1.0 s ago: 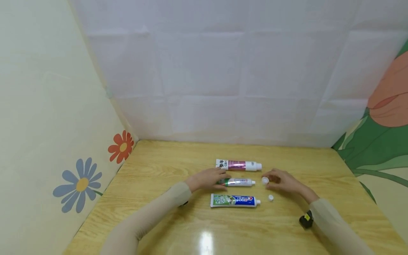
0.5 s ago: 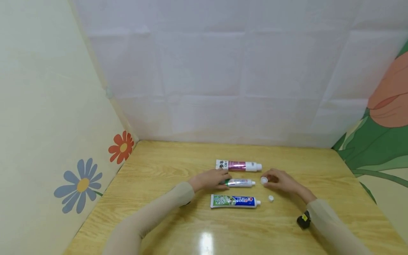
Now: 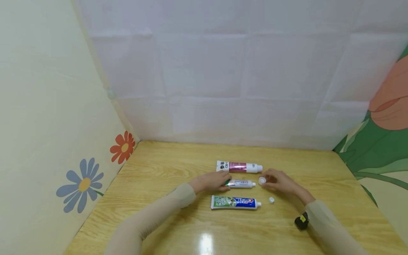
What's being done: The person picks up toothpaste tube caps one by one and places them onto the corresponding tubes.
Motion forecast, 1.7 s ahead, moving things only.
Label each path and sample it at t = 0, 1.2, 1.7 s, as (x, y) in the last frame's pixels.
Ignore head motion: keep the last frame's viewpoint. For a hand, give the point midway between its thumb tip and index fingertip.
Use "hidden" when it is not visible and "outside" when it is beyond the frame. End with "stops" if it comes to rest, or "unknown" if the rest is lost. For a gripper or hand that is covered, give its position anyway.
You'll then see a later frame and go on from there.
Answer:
larger white toothpaste cap: (262, 181) (264, 175) (266, 172)
right hand: (254, 182) (256, 176) (258, 173)

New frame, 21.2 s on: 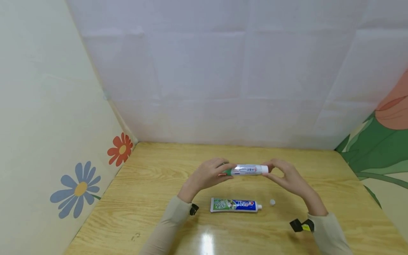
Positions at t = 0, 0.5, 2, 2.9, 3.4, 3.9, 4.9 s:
white and green toothpaste tube: (242, 170) (241, 171) (240, 179) (240, 182) (240, 185) stops
larger white toothpaste cap: (265, 169) (264, 171) (263, 180) (263, 183) (262, 186) stops
left hand: (227, 173) (225, 174) (220, 182) (221, 184) (221, 185) stops
right hand: (256, 172) (256, 174) (255, 182) (256, 185) stops

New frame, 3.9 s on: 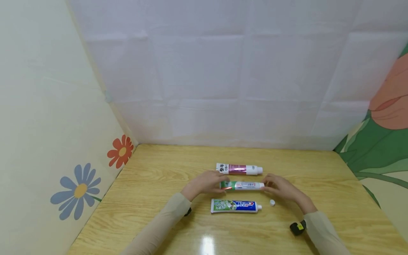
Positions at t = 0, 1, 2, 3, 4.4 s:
left hand: (221, 187) (220, 189) (220, 189) (222, 191) (226, 207)
right hand: (254, 187) (254, 188) (255, 187) (260, 188) (264, 202)

